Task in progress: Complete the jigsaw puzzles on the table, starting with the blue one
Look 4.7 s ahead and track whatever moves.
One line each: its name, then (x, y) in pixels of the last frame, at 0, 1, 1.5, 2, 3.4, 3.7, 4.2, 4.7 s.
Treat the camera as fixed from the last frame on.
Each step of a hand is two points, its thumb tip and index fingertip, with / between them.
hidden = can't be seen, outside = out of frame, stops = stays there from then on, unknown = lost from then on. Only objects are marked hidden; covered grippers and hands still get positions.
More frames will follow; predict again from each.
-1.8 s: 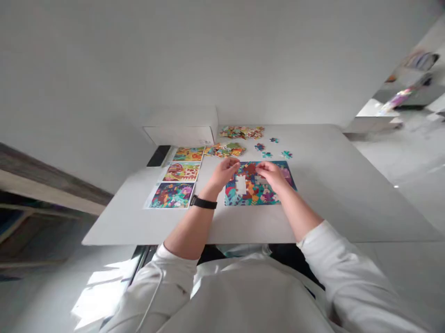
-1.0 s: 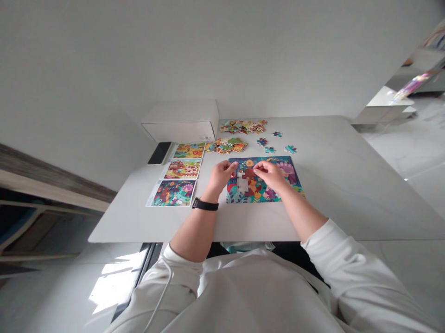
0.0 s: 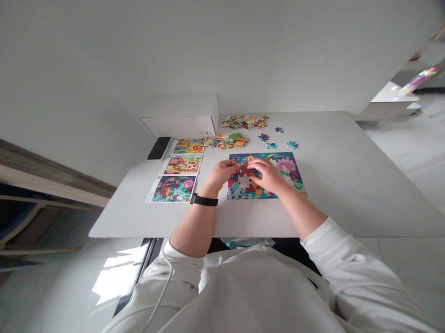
left hand: (243, 166)/(238, 171) (245, 172)/(242, 167) (238, 167)/(239, 164) (239, 168)/(240, 162) (237, 175)/(240, 169) (238, 176)/(239, 170) (241, 176)/(246, 170) (245, 180)/(250, 178)
right hand: (250, 176)/(245, 171) (252, 174)/(248, 163) (252, 173)/(247, 162) (249, 173)/(247, 168) (248, 177)/(242, 176) (250, 178)/(245, 176) (252, 177)/(248, 176) (252, 181)/(248, 181)

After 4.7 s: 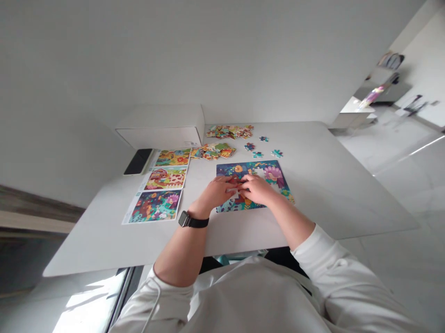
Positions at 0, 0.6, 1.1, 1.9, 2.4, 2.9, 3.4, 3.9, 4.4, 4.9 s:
dark blue and purple puzzle piece: (250, 146) (250, 146) (250, 146) (256, 147) (247, 172) (241, 178) (240, 180) (243, 178) (242, 181) (236, 180)
left hand: (235, 191)/(239, 187) (234, 184)/(239, 181) (227, 172)/(221, 185) (216, 161)/(216, 178) (225, 165)/(222, 175) (237, 175)/(234, 176) (240, 180)/(234, 185) (240, 181)/(235, 188) (242, 185)/(235, 192) (233, 173)/(227, 181)
right hand: (241, 191)/(237, 191) (242, 187)/(238, 184) (260, 152)/(258, 147) (255, 148)/(259, 148) (249, 170)/(250, 172) (244, 176)/(244, 177) (243, 179)/(241, 177) (245, 176)/(247, 176) (245, 177)/(246, 177) (243, 179)/(242, 181)

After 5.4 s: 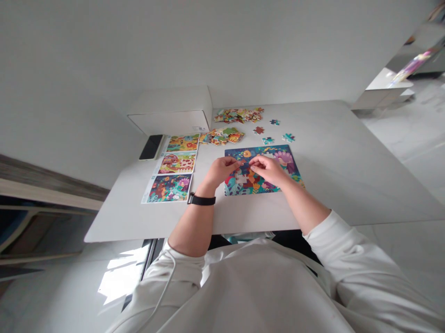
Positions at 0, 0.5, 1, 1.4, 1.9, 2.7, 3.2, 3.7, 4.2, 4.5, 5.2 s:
dark blue and purple puzzle piece: (245, 166) (246, 166) (247, 166) (247, 167) (248, 167) (245, 165) (279, 152) (277, 154) (272, 157) stops
left hand: (243, 163)/(238, 169) (245, 163)/(239, 170) (245, 163)/(240, 166) (244, 164)/(239, 168) (245, 160)/(240, 174) (241, 162)/(236, 170) (245, 164)/(244, 166) (237, 156)/(233, 168) (239, 161)/(239, 166) (243, 163)/(242, 168) (244, 165)/(244, 168)
right hand: (251, 168)/(249, 167) (250, 170)/(248, 165) (250, 167)/(250, 167) (249, 170)/(251, 171) (251, 166)/(250, 168) (249, 172)/(247, 161) (281, 153)/(280, 150) (279, 154)/(277, 151) (276, 160)/(273, 152) (275, 163)/(271, 156) (273, 163)/(274, 155)

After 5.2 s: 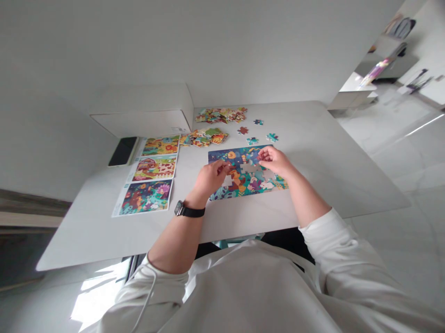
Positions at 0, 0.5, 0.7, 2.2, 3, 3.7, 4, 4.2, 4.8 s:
dark blue and purple puzzle piece: (255, 157) (248, 166) (248, 167) (245, 173) (245, 167) stops
left hand: (229, 167)/(229, 170) (229, 169)/(230, 170) (231, 171)/(233, 171) (239, 175)/(240, 172) (232, 168)/(234, 165) (241, 181)/(244, 172) (241, 183)/(245, 174) (241, 183)/(245, 174) (246, 186)/(247, 174)
right hand: (258, 164)/(259, 156) (251, 171)/(250, 165) (251, 171)/(250, 167) (246, 170)/(242, 161) (250, 171)/(246, 164) (251, 171)/(247, 167) (250, 171)/(247, 169) (250, 170)/(247, 169) (250, 177)/(247, 176)

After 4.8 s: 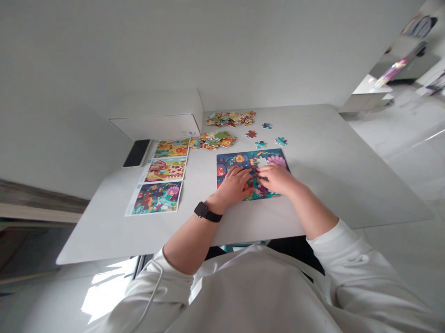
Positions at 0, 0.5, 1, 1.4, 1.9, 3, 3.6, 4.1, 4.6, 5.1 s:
reddish-brown puzzle piece: (251, 134) (251, 134) (251, 134) (251, 134) (251, 135) (251, 165) (242, 172) (243, 170) (239, 169) (236, 173)
left hand: (254, 190)/(255, 178) (255, 191)/(257, 177) (230, 158)/(225, 176) (226, 157)/(220, 177) (224, 157)/(219, 177) (213, 154)/(214, 155) (240, 169)/(238, 172) (239, 167)/(236, 171) (238, 166)/(234, 171) (233, 168)/(232, 173)
right hand: (258, 181)/(255, 180) (256, 179)/(254, 179) (263, 164)/(258, 161) (259, 138)/(258, 134) (250, 141)/(253, 136) (253, 162)/(254, 156) (246, 170)/(245, 164) (247, 167)/(247, 163) (246, 176)/(241, 171) (245, 179)/(240, 175)

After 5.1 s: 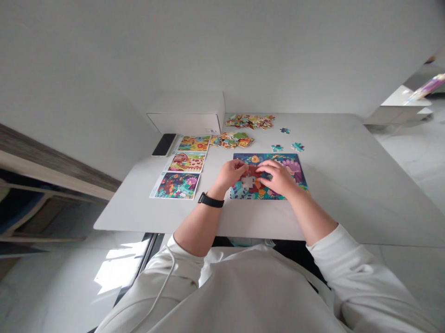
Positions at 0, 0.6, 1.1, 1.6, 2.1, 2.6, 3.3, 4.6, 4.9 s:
reddish-brown puzzle piece: (251, 171) (246, 181) (245, 181) (246, 181) (246, 181) (246, 180) (247, 180) (247, 180) hidden
teal puzzle piece: (277, 147) (277, 147) (277, 147) (277, 147) (277, 147) (277, 147) (277, 147) (282, 151) (265, 167)
left hand: (249, 166)/(247, 171) (241, 173)/(240, 175) (242, 178)/(240, 175) (241, 179)/(240, 174) (245, 184)/(241, 174) (244, 179)/(240, 172) (238, 161)/(237, 156) (247, 166)/(247, 162) (257, 167)/(255, 168)
right hand: (258, 178)/(255, 174) (251, 188)/(247, 184) (250, 188)/(246, 183) (251, 187)/(247, 185) (251, 188)/(248, 188) (250, 186)/(248, 188) (280, 154)/(277, 150) (286, 152)/(290, 152) (269, 166)/(271, 163)

